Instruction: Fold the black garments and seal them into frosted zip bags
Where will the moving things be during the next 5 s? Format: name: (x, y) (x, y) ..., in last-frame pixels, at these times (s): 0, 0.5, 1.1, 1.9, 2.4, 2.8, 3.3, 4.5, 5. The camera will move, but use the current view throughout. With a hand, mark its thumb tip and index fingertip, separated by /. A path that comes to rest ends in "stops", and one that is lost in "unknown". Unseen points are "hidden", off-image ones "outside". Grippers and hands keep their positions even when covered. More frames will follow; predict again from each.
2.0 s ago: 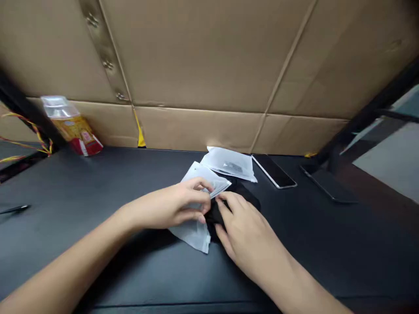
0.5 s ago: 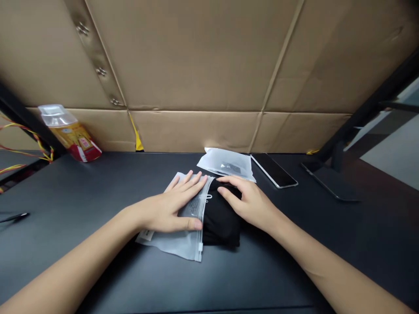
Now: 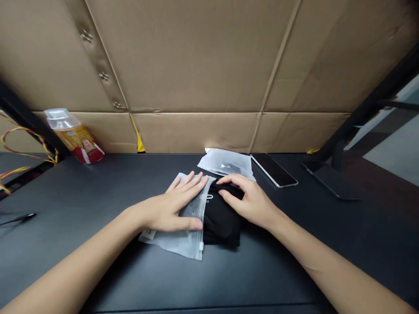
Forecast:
frosted zip bag: (183, 220) (184, 220) (184, 221) (185, 222) (187, 216) (183, 218) (182, 211) (205, 187) (206, 194)
black shirt with white logos: (221, 215) (225, 218) (225, 219) (225, 221) (224, 215) (215, 222) (206, 221) (221, 194) (220, 212)
left hand: (202, 226)/(208, 179) (203, 230)/(210, 180) (204, 231)/(209, 179) (207, 228)/(209, 180) (204, 227)/(208, 178) (202, 228)/(207, 178) (196, 198)/(205, 178) (206, 210)/(221, 177) (207, 223)/(228, 186)
right hand: (222, 191)/(216, 186) (223, 190)/(223, 184) (223, 192)/(225, 187) (220, 197)/(208, 196) (223, 205)/(217, 193) (203, 237)/(191, 216) (209, 239)/(195, 212) (214, 197)/(208, 183) (212, 222)/(202, 206)

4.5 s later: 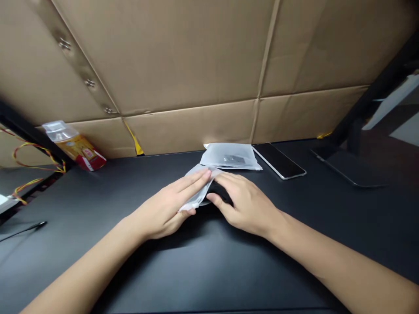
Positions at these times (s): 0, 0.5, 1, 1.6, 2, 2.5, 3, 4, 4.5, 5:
frosted zip bag: (196, 188) (199, 194) (198, 197) (183, 174) (184, 174) (191, 175) (198, 181) (209, 192) (203, 183) (209, 211)
black shirt with white logos: (216, 193) (216, 212) (216, 215) (205, 198) (207, 192) (207, 194) (202, 201) (212, 205) hidden hidden
left hand: (198, 211)/(212, 175) (203, 224)/(220, 185) (200, 212)/(217, 184) (205, 211)/(202, 188) (192, 197)/(206, 190) (196, 197)/(205, 176) (187, 191)/(204, 175) (197, 212)/(214, 198) (197, 209)/(206, 204) (200, 228)/(217, 228)
right hand: (208, 197)/(202, 182) (208, 223)/(198, 206) (217, 228)/(195, 214) (213, 208)/(200, 177) (216, 193)/(210, 186) (221, 185)/(220, 188) (212, 204)/(213, 183) (223, 183)/(229, 181) (211, 212)/(202, 218) (204, 202)/(205, 196)

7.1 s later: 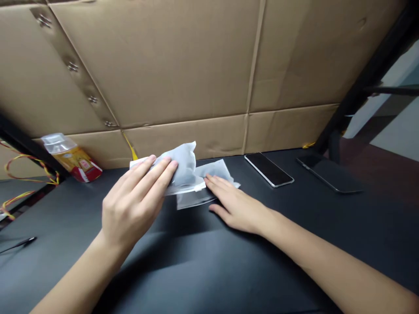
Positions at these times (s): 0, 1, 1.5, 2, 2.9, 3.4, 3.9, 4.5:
frosted zip bag: (175, 170) (168, 179) (159, 173) (157, 179) (157, 179) (157, 170) (194, 190) (198, 188)
frosted zip bag: (208, 184) (168, 171) stops
left hand: (164, 183)/(180, 164) (182, 195)/(183, 170) (186, 189)/(181, 166) (210, 204)/(214, 179) (210, 214)/(213, 193) (171, 177)/(179, 172) (206, 209)/(212, 204) (203, 198)/(212, 195)
right hand: (212, 206)/(205, 181) (220, 195)/(211, 180) (218, 199)/(210, 191) (218, 196)/(214, 184) (219, 213)/(212, 192) (218, 215)/(213, 194) (224, 199)/(221, 202) (226, 190)/(230, 198)

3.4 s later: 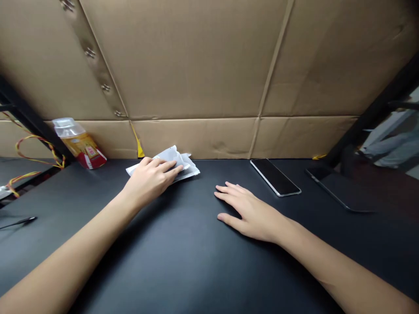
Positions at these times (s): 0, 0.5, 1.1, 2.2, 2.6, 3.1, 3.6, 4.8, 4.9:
frosted zip bag: (160, 164) (198, 188) (203, 186) (224, 182) (228, 190) (220, 192) (233, 167) stops
black shirt with white logos: hidden hidden hidden (233, 187) (240, 186) (252, 176) (295, 162) (209, 204) (207, 207)
left hand: (174, 173)/(182, 169) (207, 209)/(214, 205) (206, 198)/(215, 197) (196, 190)/(203, 188) (207, 198)/(220, 182) (201, 195)/(207, 188) (192, 151)/(211, 139) (173, 196)/(182, 203) (175, 206)/(184, 211)
right hand: (218, 218)/(214, 195) (227, 202)/(224, 204) (230, 193)/(233, 202) (231, 196)/(225, 180) (243, 188)/(233, 185) (267, 167)/(261, 165) (303, 146)/(314, 153) (240, 210)/(228, 190) (247, 217)/(233, 204)

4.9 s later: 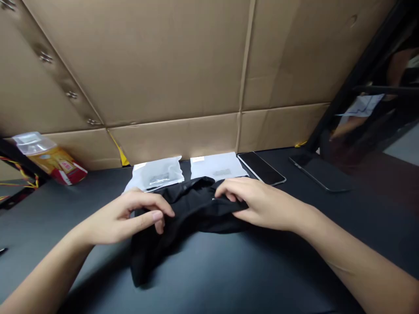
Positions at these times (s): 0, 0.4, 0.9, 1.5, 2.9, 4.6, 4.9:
frosted zip bag: (156, 174) (156, 174) (156, 174) (166, 181) (187, 185) (209, 169) (209, 169)
black shirt with white logos: (191, 212) (197, 241) (210, 259) stops
black shorts: hidden hidden hidden hidden (191, 189) (263, 143) (239, 154)
left hand: (160, 215)/(170, 219) (178, 216)/(187, 210) (174, 203)/(183, 196) (154, 186)/(165, 180) (160, 200)/(162, 203) (183, 156)/(207, 156) (230, 168)/(234, 150)
right hand: (235, 215)/(220, 204) (229, 247)/(215, 227) (235, 233)/(225, 233) (221, 192)/(213, 174) (220, 191)/(211, 191) (280, 132)/(266, 135) (242, 174)/(237, 160)

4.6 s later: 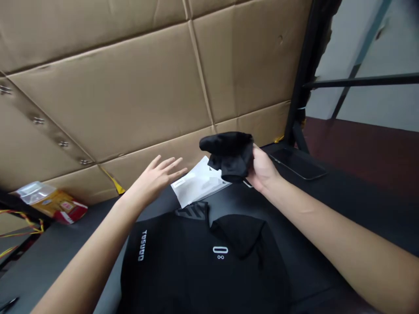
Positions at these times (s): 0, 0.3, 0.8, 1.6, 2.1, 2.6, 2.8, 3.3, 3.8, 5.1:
black shorts: (229, 154) (202, 172) (185, 201) (188, 282) (193, 278) (200, 271) (200, 271) (195, 265) (192, 265) (195, 266)
left hand: (167, 178)/(190, 173) (196, 186)/(200, 169) (154, 206)/(158, 212) outside/(145, 304) (169, 243)/(166, 235) (158, 225)/(160, 217) (154, 231)/(160, 226) (165, 223)/(175, 216) (157, 212)/(160, 205) (141, 245)/(161, 228)
right hand: (239, 144)/(231, 146) (204, 189)/(202, 177) (218, 194)/(211, 195) (244, 281)/(218, 246) (213, 238)/(211, 229) (225, 238)/(224, 240) (202, 218)/(203, 210) (199, 208)/(198, 206) (203, 198)/(201, 200) (234, 227)/(236, 219)

